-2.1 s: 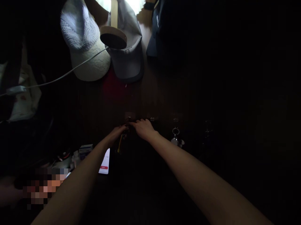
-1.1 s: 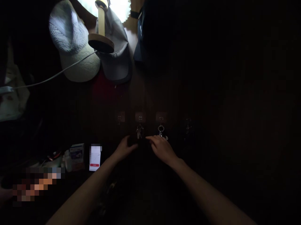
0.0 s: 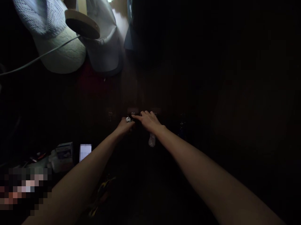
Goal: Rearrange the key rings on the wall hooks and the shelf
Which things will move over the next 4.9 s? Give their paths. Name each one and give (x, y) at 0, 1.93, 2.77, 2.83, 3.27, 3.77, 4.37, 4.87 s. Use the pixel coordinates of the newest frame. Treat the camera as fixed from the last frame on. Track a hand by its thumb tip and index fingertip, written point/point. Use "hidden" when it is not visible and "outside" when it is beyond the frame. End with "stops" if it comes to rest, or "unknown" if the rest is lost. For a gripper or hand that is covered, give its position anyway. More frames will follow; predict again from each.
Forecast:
bunch of silver keys: (128, 119) (132, 213) stops
key ring with white fob: (152, 140) (158, 136) (144, 169) (144, 171) (144, 186) stops
key ring with black pouch: hidden hidden (159, 141) (159, 141) (158, 134) (160, 134) hidden hidden
left hand: (136, 124)/(134, 124) (162, 129)/(160, 131) (156, 166)/(155, 162) (153, 180)/(152, 173) (163, 133)/(156, 130) (162, 138)/(162, 141) (185, 137)/(175, 131) (189, 128)/(187, 132)
right hand: (141, 119)/(132, 116) (172, 129)/(161, 124) (167, 123)/(156, 116) (168, 123)/(156, 116) (167, 123)/(156, 116) (168, 126)/(156, 116) (186, 140)/(186, 130) (196, 135)/(188, 131)

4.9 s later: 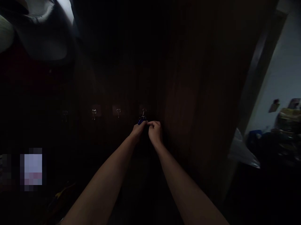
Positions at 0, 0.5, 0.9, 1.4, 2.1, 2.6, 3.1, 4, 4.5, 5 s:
key ring with blue fob: (142, 121) (145, 120) (143, 118) (135, 135) hidden hidden (106, 190) stops
dark key ring: hidden hidden hidden (147, 123) (146, 120) (144, 117) (123, 175) (111, 188) (101, 199) (101, 199)
left hand: (148, 122)/(147, 125) (150, 123)/(149, 125) (150, 120)/(149, 123) (142, 138)/(140, 140) (150, 126)/(147, 122) (148, 116)/(149, 120) (118, 172)/(120, 166) (68, 194)/(70, 181) (50, 195)/(55, 187) (63, 199)/(65, 212)
right hand: (153, 127)/(147, 124) (149, 120)/(144, 113) (149, 116)/(143, 112) (151, 118)/(144, 112) (150, 117)/(143, 111) (148, 116)/(143, 111) (149, 156)/(146, 145) (126, 173)/(127, 163) (126, 168)/(125, 168) (111, 182)/(115, 188)

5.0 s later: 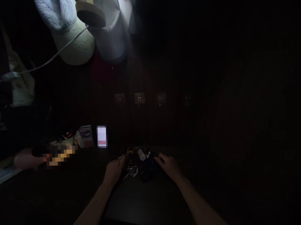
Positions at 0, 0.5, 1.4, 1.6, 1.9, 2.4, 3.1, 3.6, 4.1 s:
bunch of silver keys: (132, 171) (132, 171) (132, 171) (132, 171) (132, 171) (132, 171) (132, 171) (132, 171) (147, 159)
key ring with black pouch: (146, 174) (146, 174) (146, 174) (146, 174) (146, 174) (146, 174) (146, 174) (146, 174) (157, 166)
left hand: (124, 158)/(125, 167) (129, 163)/(130, 167) (107, 139)/(120, 158) (121, 142)/(128, 153) (129, 161)/(130, 153) (129, 161)/(130, 161) (118, 154)/(117, 151) (117, 153)/(115, 152) (145, 151)/(143, 150)
right hand: (155, 157)/(159, 163) (149, 168)/(152, 172) (187, 134)/(176, 154) (170, 143)/(167, 149) (163, 162)/(158, 152) (158, 164)/(155, 160) (162, 160)/(160, 162) (161, 160)/(160, 162) (153, 167)/(153, 162)

